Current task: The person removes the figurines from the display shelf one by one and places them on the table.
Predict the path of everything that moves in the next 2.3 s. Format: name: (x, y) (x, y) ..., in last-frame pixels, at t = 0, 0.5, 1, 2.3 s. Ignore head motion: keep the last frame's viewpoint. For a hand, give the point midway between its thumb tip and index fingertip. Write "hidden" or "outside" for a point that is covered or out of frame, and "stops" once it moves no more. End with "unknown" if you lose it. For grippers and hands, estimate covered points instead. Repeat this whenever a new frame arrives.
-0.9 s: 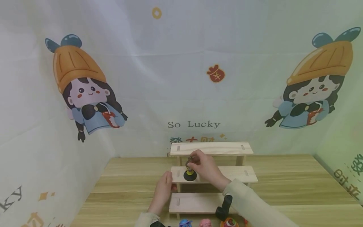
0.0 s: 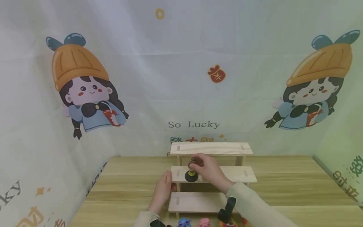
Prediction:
small figurine with round black base: (192, 172) (194, 176) (195, 183) (194, 212)
right hand: (186, 157) (187, 161) (187, 167) (185, 191)

